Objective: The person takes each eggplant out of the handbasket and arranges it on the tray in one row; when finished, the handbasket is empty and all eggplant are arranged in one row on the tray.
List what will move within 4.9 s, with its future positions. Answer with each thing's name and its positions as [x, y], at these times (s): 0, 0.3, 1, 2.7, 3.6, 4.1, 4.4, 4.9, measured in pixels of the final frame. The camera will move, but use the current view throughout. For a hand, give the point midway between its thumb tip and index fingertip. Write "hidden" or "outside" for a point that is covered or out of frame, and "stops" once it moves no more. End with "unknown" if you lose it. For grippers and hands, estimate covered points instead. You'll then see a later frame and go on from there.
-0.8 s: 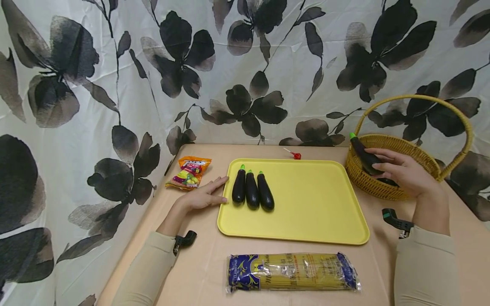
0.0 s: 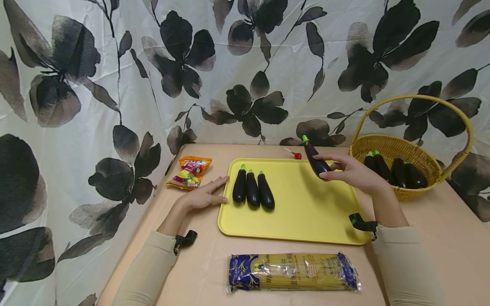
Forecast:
dark purple eggplant: [316, 159] [301, 169] [285, 185] [278, 192] stops
right hand: [317, 167] [302, 177] [286, 195] [279, 198] [324, 154] [350, 148] [361, 148] [369, 153]

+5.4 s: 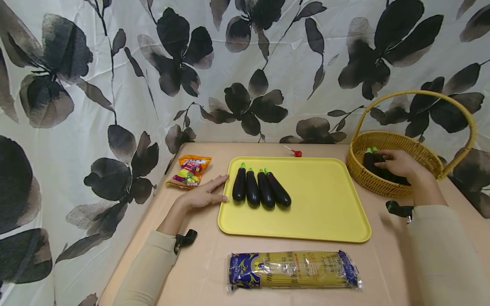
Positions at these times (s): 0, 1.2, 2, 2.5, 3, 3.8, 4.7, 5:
dark purple eggplant: [382, 162] [379, 160] [382, 151] [370, 151] [355, 150] [321, 164] [307, 173] [303, 179]
right hand: [376, 158] [375, 159] [379, 137] [365, 140] [354, 142] [317, 158] [302, 174] [298, 179]

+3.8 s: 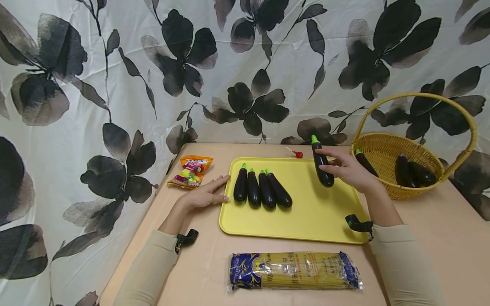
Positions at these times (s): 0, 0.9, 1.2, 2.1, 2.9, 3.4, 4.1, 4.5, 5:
dark purple eggplant: [322, 163] [308, 172] [304, 179] [301, 184] [294, 188] stops
right hand: [318, 158] [303, 174] [299, 179] [296, 184] [298, 185] [298, 184] [322, 152] [341, 141] [359, 134]

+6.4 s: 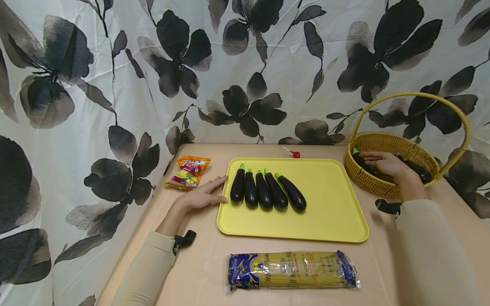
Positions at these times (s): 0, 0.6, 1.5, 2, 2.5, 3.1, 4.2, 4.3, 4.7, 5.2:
dark purple eggplant: [362, 162] [363, 162] [366, 161] [370, 156] [366, 151] [343, 157] [320, 172] [318, 173] [313, 180] [309, 186]
right hand: [366, 158] [364, 157] [363, 153] [369, 144] [368, 143] [342, 151] [316, 168] [313, 169] [307, 176] [303, 184]

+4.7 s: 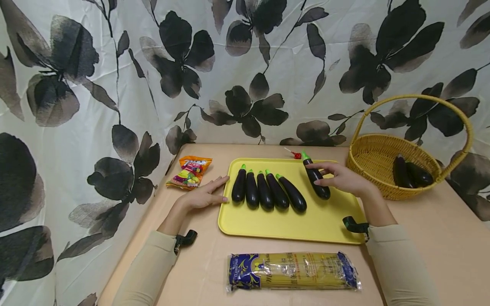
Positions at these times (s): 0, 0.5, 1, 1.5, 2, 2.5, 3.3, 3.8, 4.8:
dark purple eggplant: [316, 178] [312, 185] [311, 189] [308, 190] [305, 192] stops
right hand: [310, 175] [305, 183] [304, 185] [301, 186] [303, 189] [302, 189] [323, 160] [339, 152] [393, 160]

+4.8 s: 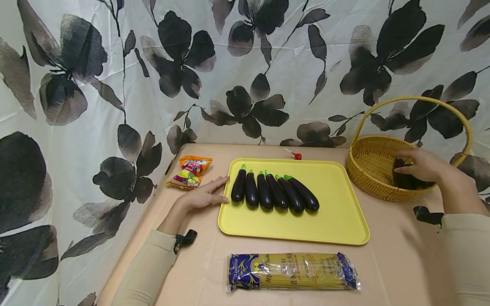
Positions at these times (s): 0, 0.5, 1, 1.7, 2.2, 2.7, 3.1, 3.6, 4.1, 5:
dark purple eggplant: [421, 181] [421, 181] [412, 177] [400, 172] [397, 164] [388, 150] [371, 152] [352, 165] [332, 179] [324, 191]
dark purple eggplant: [400, 173] [388, 170] [376, 166] stops

